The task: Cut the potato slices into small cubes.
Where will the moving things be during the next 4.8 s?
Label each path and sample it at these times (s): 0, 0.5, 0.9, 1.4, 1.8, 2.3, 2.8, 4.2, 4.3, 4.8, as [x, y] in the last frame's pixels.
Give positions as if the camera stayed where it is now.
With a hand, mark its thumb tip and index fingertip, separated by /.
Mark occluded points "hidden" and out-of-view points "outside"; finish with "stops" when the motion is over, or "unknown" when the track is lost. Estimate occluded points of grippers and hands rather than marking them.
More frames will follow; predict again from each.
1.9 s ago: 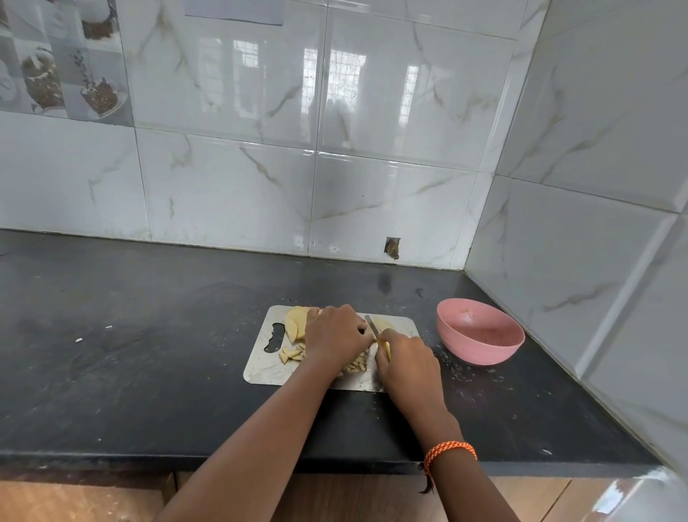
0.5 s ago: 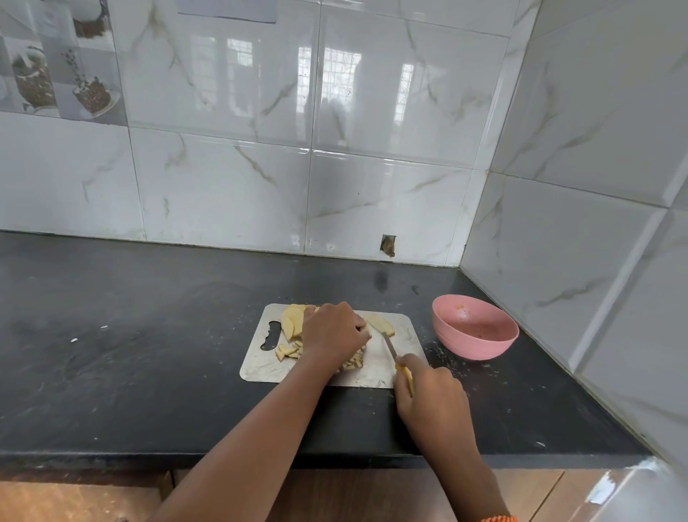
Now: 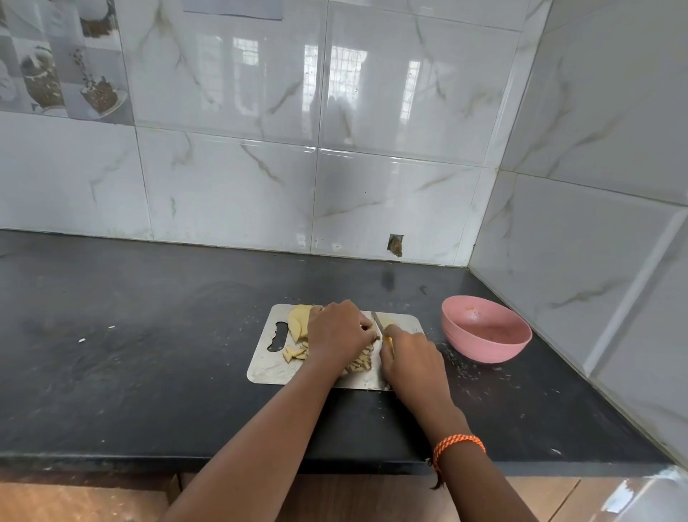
yellow-handled knife: [385, 334] [383, 334] [379, 330] [406, 361] [387, 342] [384, 332] [382, 341] [380, 342] [382, 343] [399, 358]
right hand: [387, 339]/[387, 340] [387, 340]/[383, 339] [386, 344]/[382, 343] [408, 372]/[403, 362] [391, 345]/[388, 346] [386, 335]/[382, 332] [385, 349]/[382, 346] [383, 344]/[380, 343] [385, 345]/[381, 343] [405, 363]/[398, 356]

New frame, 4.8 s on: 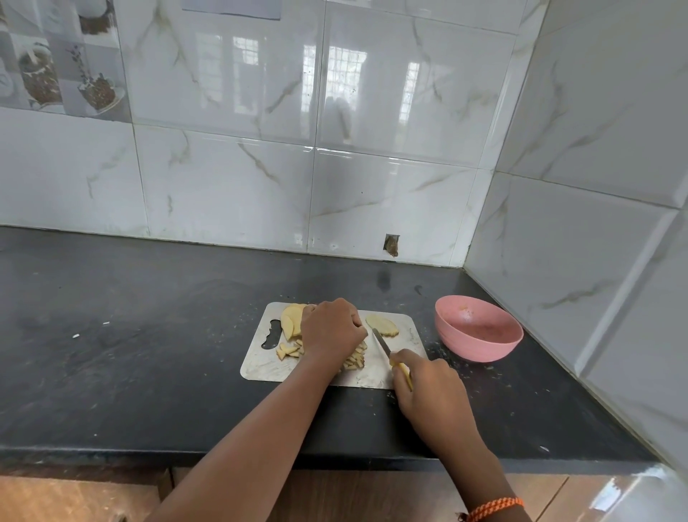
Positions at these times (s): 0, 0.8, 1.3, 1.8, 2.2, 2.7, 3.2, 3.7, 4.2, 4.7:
yellow-handled knife: [391, 356] [416, 332] [416, 333] [399, 336] [400, 330] [396, 342] [399, 338] [382, 327] [392, 344] [396, 335]
left hand: [357, 327]/[355, 333] [366, 323]/[383, 309] [380, 325]/[383, 317] [380, 325]/[370, 326] [383, 326]/[372, 323] [380, 327]/[372, 321] [378, 325]/[366, 323] [376, 326]/[366, 328] [377, 322]/[362, 332] [375, 322]/[365, 313]
right hand: [397, 361]/[390, 354] [417, 337]/[415, 339] [417, 337]/[414, 337] [402, 340]/[401, 336] [404, 336]/[402, 328] [400, 351]/[399, 352] [403, 345]/[399, 340] [392, 341]/[390, 339] [396, 356]/[395, 359] [400, 344]/[395, 335]

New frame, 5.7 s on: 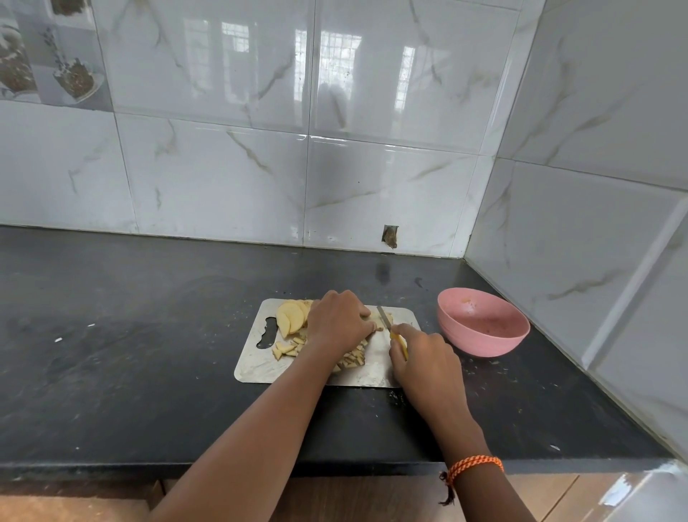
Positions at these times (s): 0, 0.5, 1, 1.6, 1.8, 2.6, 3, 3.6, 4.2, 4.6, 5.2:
yellow-handled knife: [392, 332] [386, 333] [384, 334] [391, 343] [393, 345] [387, 326] [382, 324] [382, 340] [398, 338] [377, 330] [370, 334]
left hand: [371, 320]/[362, 326] [372, 321]/[363, 325] [371, 323]/[365, 325] [374, 319]/[366, 318] [366, 316]/[354, 329] [359, 316]/[358, 319] [367, 317]/[358, 317] [368, 319]/[353, 324] [360, 314]/[351, 329] [342, 314]/[347, 322] [353, 319]/[345, 328]
right hand: [394, 337]/[392, 330] [389, 338]/[388, 333] [388, 341]/[384, 334] [396, 353]/[393, 353] [396, 355]/[393, 354] [392, 332]/[386, 316] [391, 333]/[383, 321] [387, 349]/[383, 345] [401, 347]/[395, 321] [382, 336]/[375, 316] [374, 343]/[371, 337]

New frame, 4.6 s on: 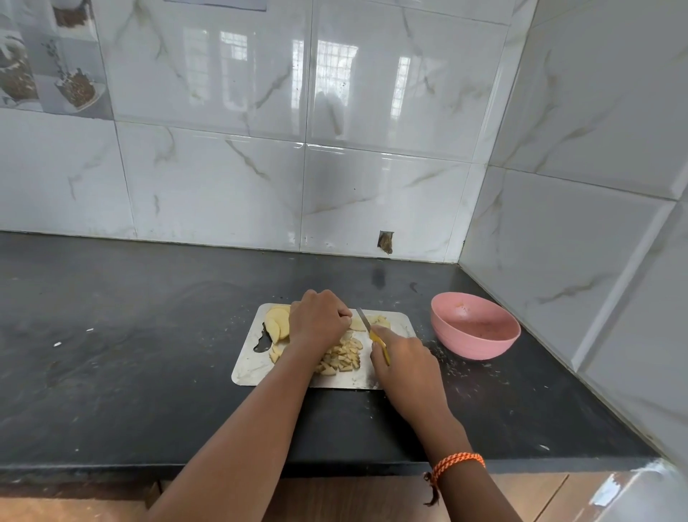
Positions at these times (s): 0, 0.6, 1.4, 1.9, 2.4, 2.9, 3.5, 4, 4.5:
yellow-handled knife: [372, 334] [366, 337] [365, 336] [365, 343] [403, 337] [392, 340] [399, 333] [379, 358] [365, 356]
left hand: [338, 319]/[343, 326] [348, 323]/[341, 332] [337, 322]/[344, 327] [342, 319]/[342, 326] [339, 314]/[346, 322] [330, 314]/[351, 324] [337, 319]/[359, 318] [333, 309]/[356, 314] [331, 315]/[351, 322]
right hand: [377, 339]/[370, 320] [369, 346]/[366, 340] [371, 341]/[363, 322] [369, 347]/[364, 340] [408, 345]/[404, 328] [399, 345]/[394, 331] [406, 339]/[400, 327] [388, 363]/[382, 341] [368, 368]/[369, 345]

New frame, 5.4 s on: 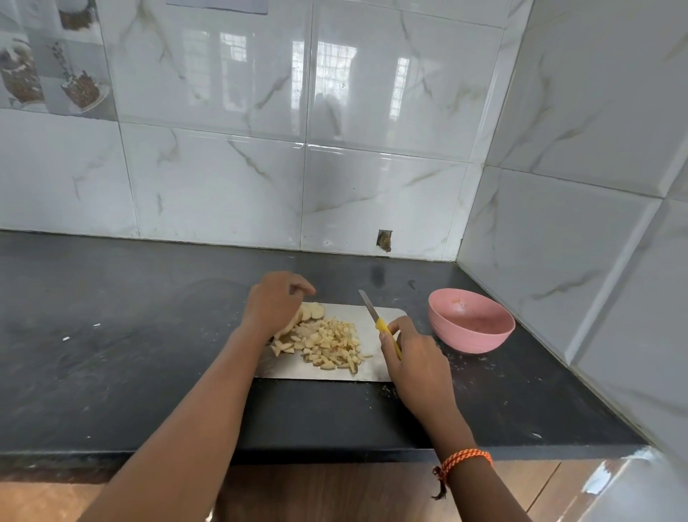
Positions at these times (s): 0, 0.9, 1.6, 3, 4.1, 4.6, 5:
yellow-handled knife: [381, 323] [380, 324] [401, 316] [379, 338] [402, 332] stops
left hand: [298, 289]/[314, 295] [272, 301]/[282, 292] [356, 315]/[364, 314] [362, 321]/[360, 328] [356, 315]/[375, 320] [378, 320]/[366, 323] [372, 318]/[366, 321]
right hand: [384, 331]/[390, 335] [392, 330]/[391, 336] [411, 323]/[412, 328] [382, 342]/[381, 342] [409, 336]/[402, 327] stops

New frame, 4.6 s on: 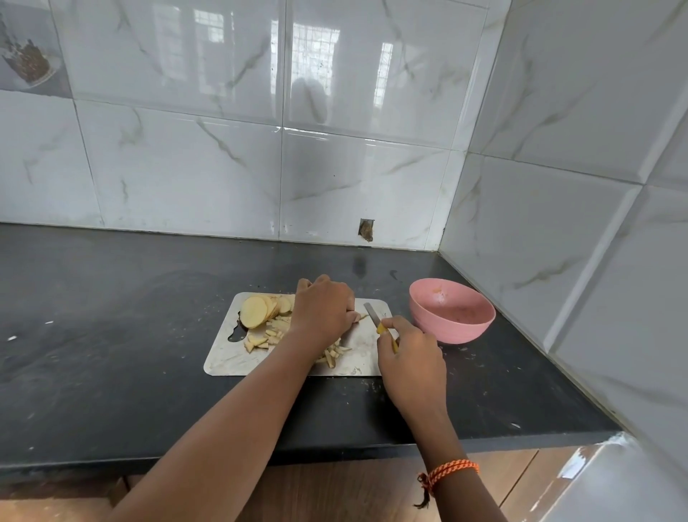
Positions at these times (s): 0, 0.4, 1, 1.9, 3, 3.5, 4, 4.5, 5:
yellow-handled knife: [381, 326] [380, 327] [369, 334] [358, 330] [353, 339] [354, 324] [355, 322] [357, 323] [362, 315]
round potato slice: [254, 311] [254, 311] [254, 311] [254, 311] [254, 311] [254, 311] [254, 311] [256, 313] [266, 299]
left hand: [358, 311]/[346, 314] [352, 309]/[346, 313] [356, 310]/[344, 317] [336, 308]/[332, 317] [311, 292]/[330, 300] [316, 287]/[336, 291] [257, 299]/[250, 295] [267, 305]/[248, 298] [269, 282]/[263, 276]
right hand: [386, 328]/[382, 317] [383, 328]/[380, 318] [372, 341]/[369, 336] [362, 334]/[358, 326] [356, 341]/[351, 323] [360, 330]/[358, 310] [360, 331]/[362, 329] [362, 332]/[363, 334] [369, 326]/[370, 329]

